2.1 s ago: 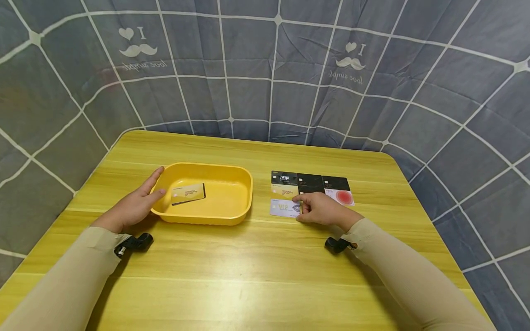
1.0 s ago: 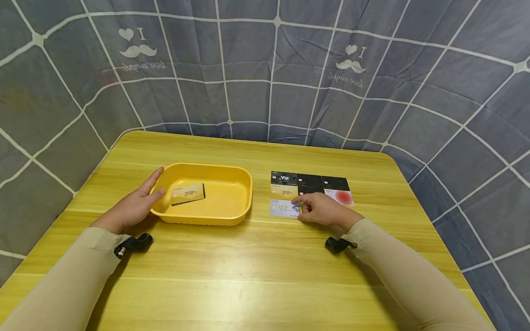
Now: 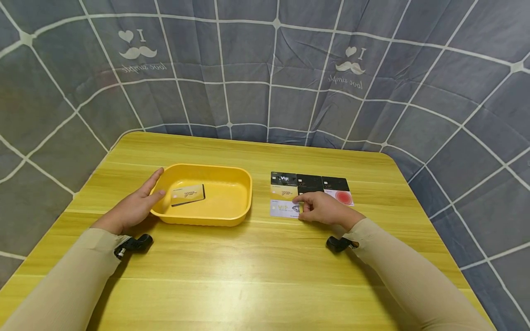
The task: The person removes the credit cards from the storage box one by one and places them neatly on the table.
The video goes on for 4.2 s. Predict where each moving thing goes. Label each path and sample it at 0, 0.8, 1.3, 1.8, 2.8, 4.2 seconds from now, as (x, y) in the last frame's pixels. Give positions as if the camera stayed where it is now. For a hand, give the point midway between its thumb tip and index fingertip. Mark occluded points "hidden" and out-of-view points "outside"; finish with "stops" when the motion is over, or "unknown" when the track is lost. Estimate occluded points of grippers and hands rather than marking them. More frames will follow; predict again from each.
right hand: (293, 211) (292, 213) (289, 187) (259, 168) (183, 177) (186, 195)

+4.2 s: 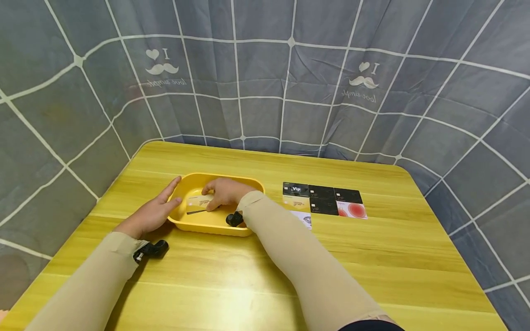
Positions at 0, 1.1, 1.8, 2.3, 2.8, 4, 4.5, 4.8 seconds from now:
gold credit card: (200, 202) (200, 203) (201, 202) (200, 199) (198, 198) (201, 196) (212, 191) (225, 185)
right hand: (201, 202) (204, 202) (208, 201) (206, 200) (205, 200) (206, 195) (218, 188) (232, 184)

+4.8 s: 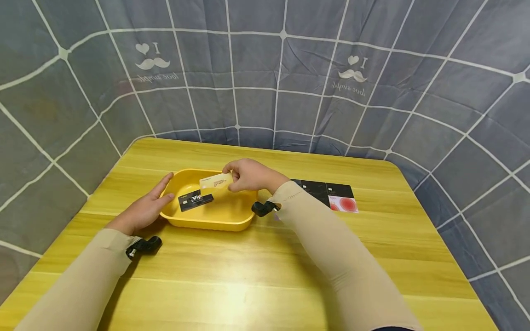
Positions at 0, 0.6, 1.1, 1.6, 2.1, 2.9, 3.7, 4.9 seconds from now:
gold credit card: (216, 183) (262, 178) (292, 187) (311, 197) (321, 204) (322, 213) stops
right hand: (223, 181) (268, 178) (297, 188) (318, 197) (327, 206) (327, 214) (326, 215) (325, 218)

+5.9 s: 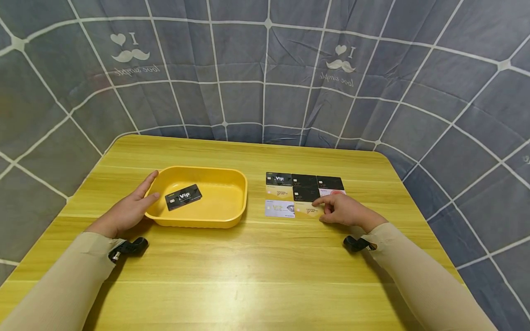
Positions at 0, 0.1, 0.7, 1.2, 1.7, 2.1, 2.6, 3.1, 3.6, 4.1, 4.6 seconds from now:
right hand: (315, 214) (314, 214) (319, 192) (298, 174) (262, 160) (228, 164) (194, 173) (181, 184) (183, 193) (186, 197) (187, 196)

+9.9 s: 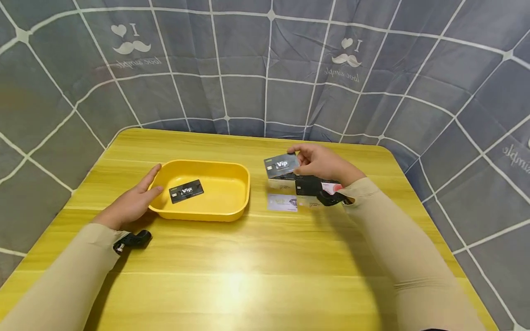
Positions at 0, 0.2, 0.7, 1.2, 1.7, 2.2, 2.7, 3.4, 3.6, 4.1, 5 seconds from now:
black VIP card: (282, 165) (312, 171) (343, 197) (343, 206) stops
right hand: (288, 163) (321, 170) (350, 197) (348, 205) (347, 206) stops

